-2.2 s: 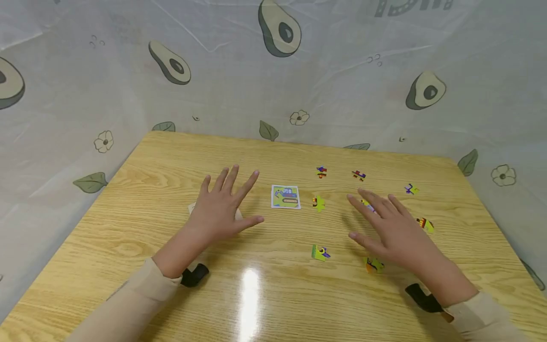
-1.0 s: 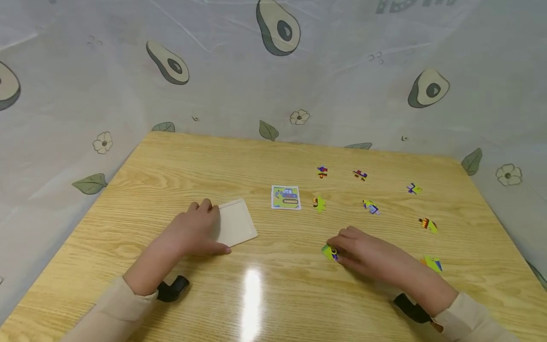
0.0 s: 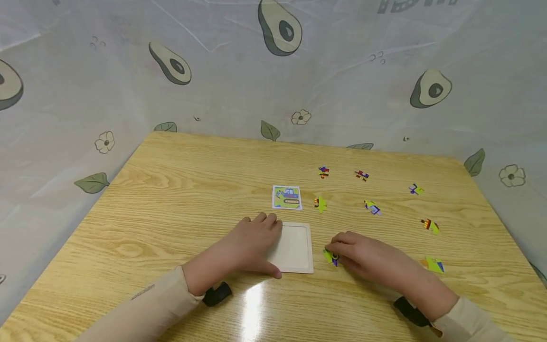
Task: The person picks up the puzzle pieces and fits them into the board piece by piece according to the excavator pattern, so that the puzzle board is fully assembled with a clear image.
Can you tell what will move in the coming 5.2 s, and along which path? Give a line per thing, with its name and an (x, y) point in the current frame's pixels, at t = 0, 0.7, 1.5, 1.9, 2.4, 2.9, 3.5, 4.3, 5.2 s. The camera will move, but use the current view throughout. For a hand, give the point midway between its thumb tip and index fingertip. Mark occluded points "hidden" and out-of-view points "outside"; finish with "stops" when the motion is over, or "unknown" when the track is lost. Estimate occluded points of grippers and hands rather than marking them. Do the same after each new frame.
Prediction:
green corner puzzle piece with excavator arm joint: (332, 256) (323, 242) (279, 234) stops
left hand: (286, 250) (275, 244) stops
right hand: (338, 255) (329, 242) (289, 235) (286, 233) (284, 234) (283, 232) (329, 217) (377, 208) (376, 209)

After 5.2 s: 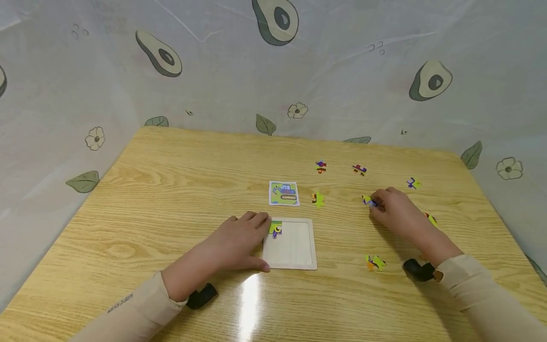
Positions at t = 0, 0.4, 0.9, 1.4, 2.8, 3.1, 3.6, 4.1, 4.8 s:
puzzle piece with blue cab window: (369, 200) (341, 205) (301, 226) (289, 229) stops
right hand: (374, 204) (349, 209) (311, 227) (295, 229) (294, 233) (294, 233) (303, 231) (351, 201) (416, 179)

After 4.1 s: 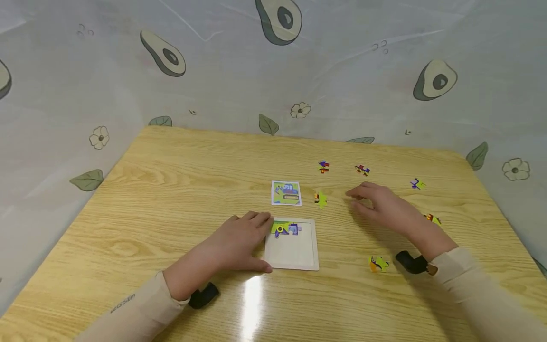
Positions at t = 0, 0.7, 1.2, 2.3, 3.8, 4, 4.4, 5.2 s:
green corner puzzle piece with purple cab rear: (417, 183) (419, 182) (418, 183) (405, 180) (307, 229) stops
right hand: (354, 201) (420, 180) (425, 183) (410, 181) (313, 229) (311, 231) stops

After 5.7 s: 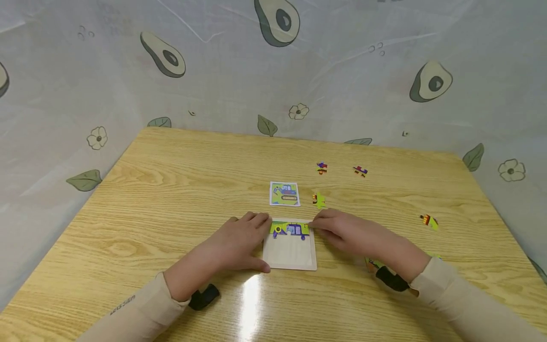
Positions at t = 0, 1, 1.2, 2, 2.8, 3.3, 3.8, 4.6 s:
green and orange puzzle piece with bucket: (372, 264) (376, 264) (377, 265) (371, 262) (313, 244) (287, 241) (279, 244) (277, 245)
right hand: (320, 231) (372, 267) (376, 269) (373, 265) (318, 245) (293, 243) (284, 245) (281, 248)

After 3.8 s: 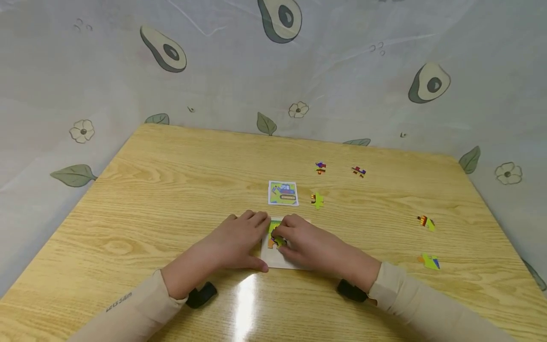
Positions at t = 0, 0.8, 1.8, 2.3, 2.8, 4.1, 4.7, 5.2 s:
right hand: (282, 243) (279, 247) (279, 248) (279, 249) (279, 247) (303, 209) (328, 171) (325, 171)

